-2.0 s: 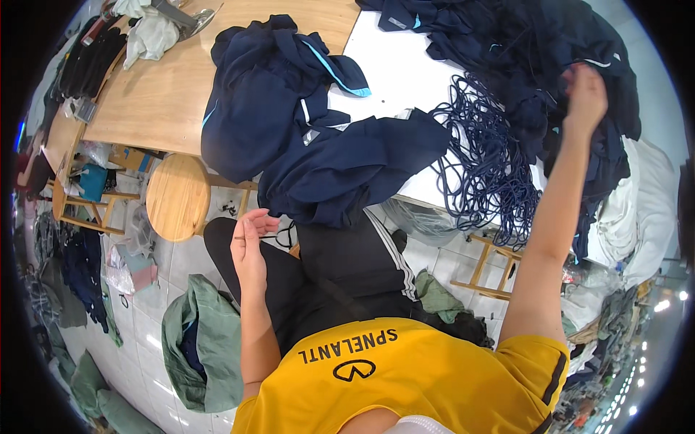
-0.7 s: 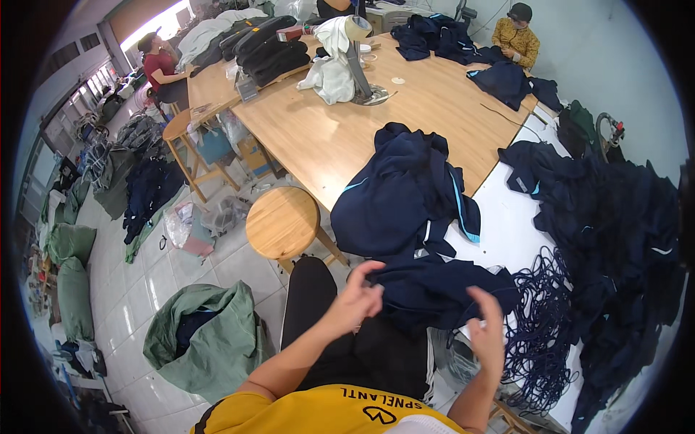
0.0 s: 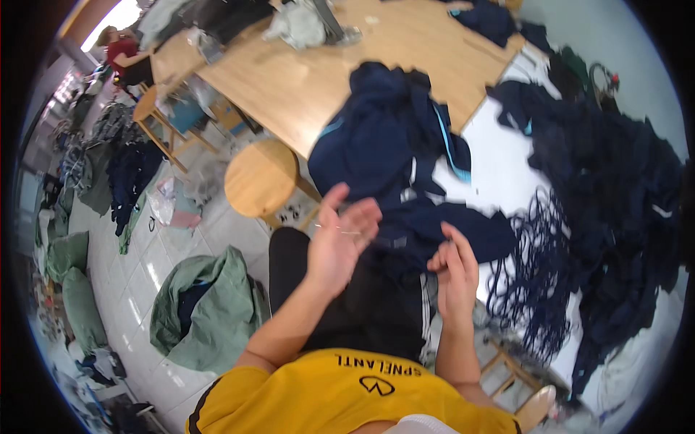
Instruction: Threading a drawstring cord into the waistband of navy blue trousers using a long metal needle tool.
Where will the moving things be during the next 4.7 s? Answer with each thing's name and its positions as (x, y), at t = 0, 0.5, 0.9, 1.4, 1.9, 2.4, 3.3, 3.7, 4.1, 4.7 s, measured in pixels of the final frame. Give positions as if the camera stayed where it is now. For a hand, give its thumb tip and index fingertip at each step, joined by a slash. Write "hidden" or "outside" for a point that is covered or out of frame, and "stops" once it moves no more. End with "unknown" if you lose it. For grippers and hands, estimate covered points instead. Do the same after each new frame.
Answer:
long metal threading needle: (341, 230) (352, 230) (353, 240) (359, 257) (345, 260) (290, 251) (324, 251) (327, 254) (341, 263) (372, 268)
navy drawstring cord: (437, 271) (411, 283) (410, 284) (413, 289) (403, 293) (416, 267) (402, 282) (401, 282) (423, 278) (424, 276)
left hand: (329, 208)/(347, 191) (308, 207)/(323, 184) (323, 220)/(327, 185) (346, 251)/(346, 206) (334, 249)/(330, 220) (276, 236)/(265, 214) (304, 235)/(294, 214) (308, 237)/(300, 216) (330, 248)/(325, 225) (363, 255)/(369, 232)
right hand: (449, 246)/(443, 228) (420, 247)/(431, 216) (419, 249)/(430, 217) (428, 253)/(420, 259) (409, 272)/(401, 271) (347, 268)/(350, 266) (407, 278)/(407, 273) (398, 272)/(395, 271) (394, 270)/(381, 281) (388, 283)/(381, 272)

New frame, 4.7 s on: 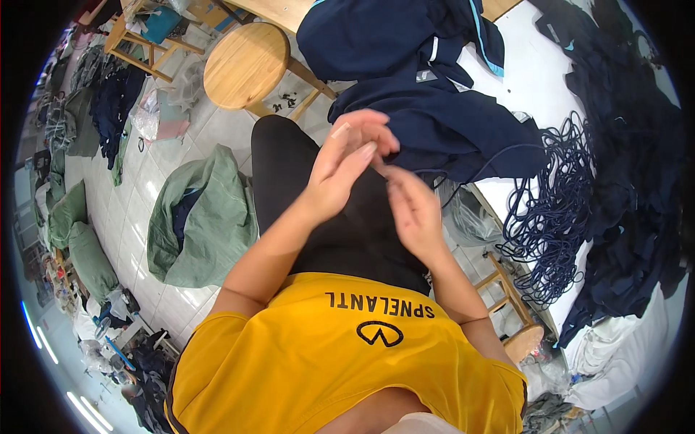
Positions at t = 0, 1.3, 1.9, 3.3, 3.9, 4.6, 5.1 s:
navy blue trousers: (437, 126) (420, 130) (420, 113) (466, 153) (462, 150) (435, 135) (467, 124)
long metal threading needle: (377, 165) (551, 110) (479, 145) hidden (572, 174) (486, 180) (610, 77)
navy drawstring cord: (443, 182) (477, 190) (494, 182) hidden hidden (497, 179) (503, 176)
left hand: (366, 148)/(376, 117) (423, 82)/(427, 88) (426, 40)/(434, 42) (437, 123)/(440, 102) (459, 107)/(459, 106) (368, 133)/(386, 117) (423, 297)/(444, 279)
right hand: (396, 186)/(388, 171) (514, 113)/(523, 124) (435, 167)/(464, 165) (563, 173)/(572, 159) (558, 176)/(563, 168) (431, 177)/(453, 180) (527, 121)/(537, 113)

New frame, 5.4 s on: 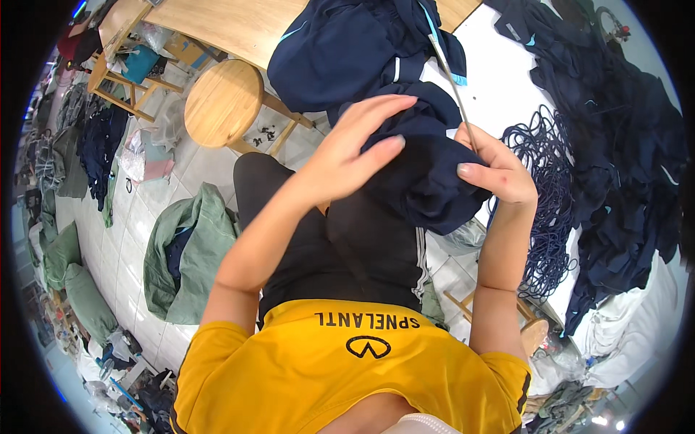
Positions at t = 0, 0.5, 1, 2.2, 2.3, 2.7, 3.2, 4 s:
navy blue trousers: (424, 163) (409, 154) (402, 150) (404, 149) (404, 149) (405, 150) (407, 150) (400, 146)
long metal threading needle: (456, 95) (522, 101) (413, 169) (419, 164) (421, 164) (422, 166) (418, 181) (420, 209)
navy drawstring cord: (478, 179) (484, 175) (485, 149) (484, 155) (484, 155) (485, 157) (484, 155) (481, 150)
left hand: (400, 151)/(413, 118) (385, 119)/(390, 134) (355, 124)/(361, 145) (377, 154)/(383, 148) (377, 150)/(383, 144) (373, 159)/(382, 153) (370, 182)/(382, 169) (411, 217)/(391, 210)
right hand: (457, 168)/(462, 159) (526, 140)/(519, 130) (448, 186)/(443, 178) (453, 182)/(447, 175) (455, 183)/(449, 174) (457, 186)/(452, 177) (452, 189)/(445, 184) (447, 223)/(427, 142)

